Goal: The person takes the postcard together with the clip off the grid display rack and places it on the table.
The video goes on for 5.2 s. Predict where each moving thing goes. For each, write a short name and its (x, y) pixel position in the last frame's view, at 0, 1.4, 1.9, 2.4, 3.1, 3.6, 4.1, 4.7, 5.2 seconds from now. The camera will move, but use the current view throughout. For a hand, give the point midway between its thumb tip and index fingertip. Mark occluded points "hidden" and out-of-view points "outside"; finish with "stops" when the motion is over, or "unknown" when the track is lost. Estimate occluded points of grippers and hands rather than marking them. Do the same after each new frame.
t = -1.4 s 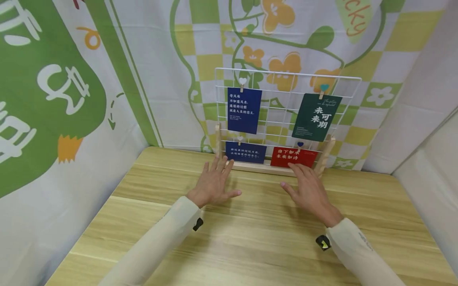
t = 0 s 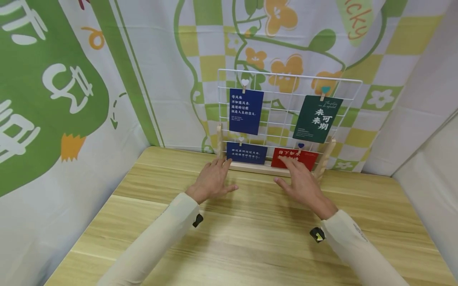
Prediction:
left hand: (228, 172) (227, 168) (228, 165) (228, 162) (228, 157) (227, 151) (227, 146) (228, 142) (226, 135)
right hand: (270, 168) (261, 162) (259, 157) (257, 154) (256, 147) (254, 141) (253, 137) (253, 131) (249, 127)

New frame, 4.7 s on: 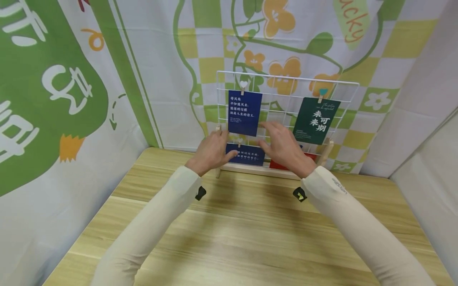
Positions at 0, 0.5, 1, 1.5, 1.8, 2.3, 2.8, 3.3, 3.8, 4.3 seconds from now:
left hand: (226, 143) (225, 136) (225, 133) (223, 129) (222, 127) (224, 125) (223, 124) (223, 122) stops
right hand: (251, 132) (248, 129) (245, 122) (243, 116) (242, 111) (241, 106) (241, 101) (238, 95) (236, 91) (234, 89)

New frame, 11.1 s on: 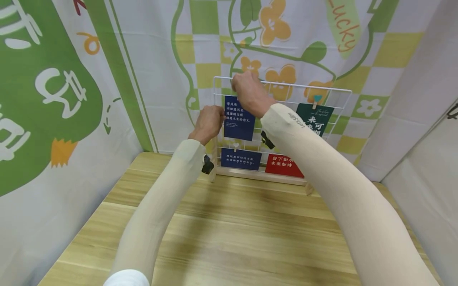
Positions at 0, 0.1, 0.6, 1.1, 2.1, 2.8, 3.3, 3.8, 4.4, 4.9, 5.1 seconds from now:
tall blue postcard with white text: (240, 118) (240, 118) (239, 119) (238, 120) (236, 120) (235, 120) (233, 121) (232, 122) (230, 124) (228, 126) (227, 127)
wooden clip with white heart: hidden hidden hidden hidden hidden hidden (243, 97) (247, 101) (251, 103) (256, 107) (258, 108)
left hand: (219, 118) (219, 118) (218, 119) (217, 120) (215, 120) (213, 121) (212, 122) (210, 124) (209, 125) (205, 128) (204, 128)
right hand: (236, 90) (236, 90) (236, 92) (237, 91) (240, 93) (235, 92) (237, 95) (241, 98) (245, 101) (249, 104) (251, 106)

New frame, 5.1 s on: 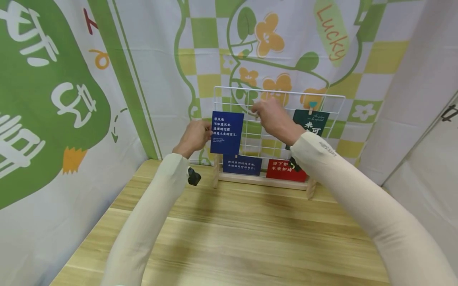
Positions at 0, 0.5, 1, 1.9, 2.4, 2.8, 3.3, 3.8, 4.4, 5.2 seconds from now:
tall blue postcard with white text: (227, 133) (226, 134) (224, 136) (218, 141) (216, 144) (215, 146) (213, 149) (212, 153) (208, 157) (204, 163)
wooden clip with white heart: (256, 114) (263, 118) (266, 121) (272, 125) (276, 129) (279, 132) (283, 136) (292, 140) (296, 145) (302, 148)
left hand: (206, 135) (205, 136) (203, 138) (198, 142) (196, 145) (195, 148) (194, 151) (192, 154) (189, 158) (184, 164)
right hand: (249, 113) (254, 115) (258, 117) (262, 122) (267, 125) (270, 129) (274, 132) (283, 136) (288, 141) (293, 144)

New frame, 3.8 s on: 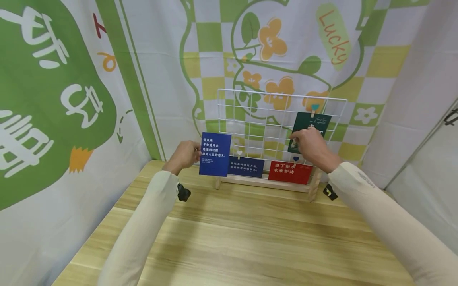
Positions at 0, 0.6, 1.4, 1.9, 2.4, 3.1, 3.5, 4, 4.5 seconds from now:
tall blue postcard with white text: (215, 154) (211, 158) (207, 164) (205, 168) (201, 173) (196, 178) (193, 180) (190, 183) (187, 185)
wooden clip with white heart: (294, 142) (298, 147) (304, 150) (309, 153) (314, 156) (318, 158) (319, 161) (322, 164) (324, 168)
left hand: (195, 155) (192, 158) (187, 164) (185, 168) (181, 172) (175, 177) (173, 179) (171, 182) (168, 184)
right hand: (286, 138) (290, 143) (296, 146) (301, 148) (305, 152) (309, 155) (312, 157) (314, 159) (316, 163)

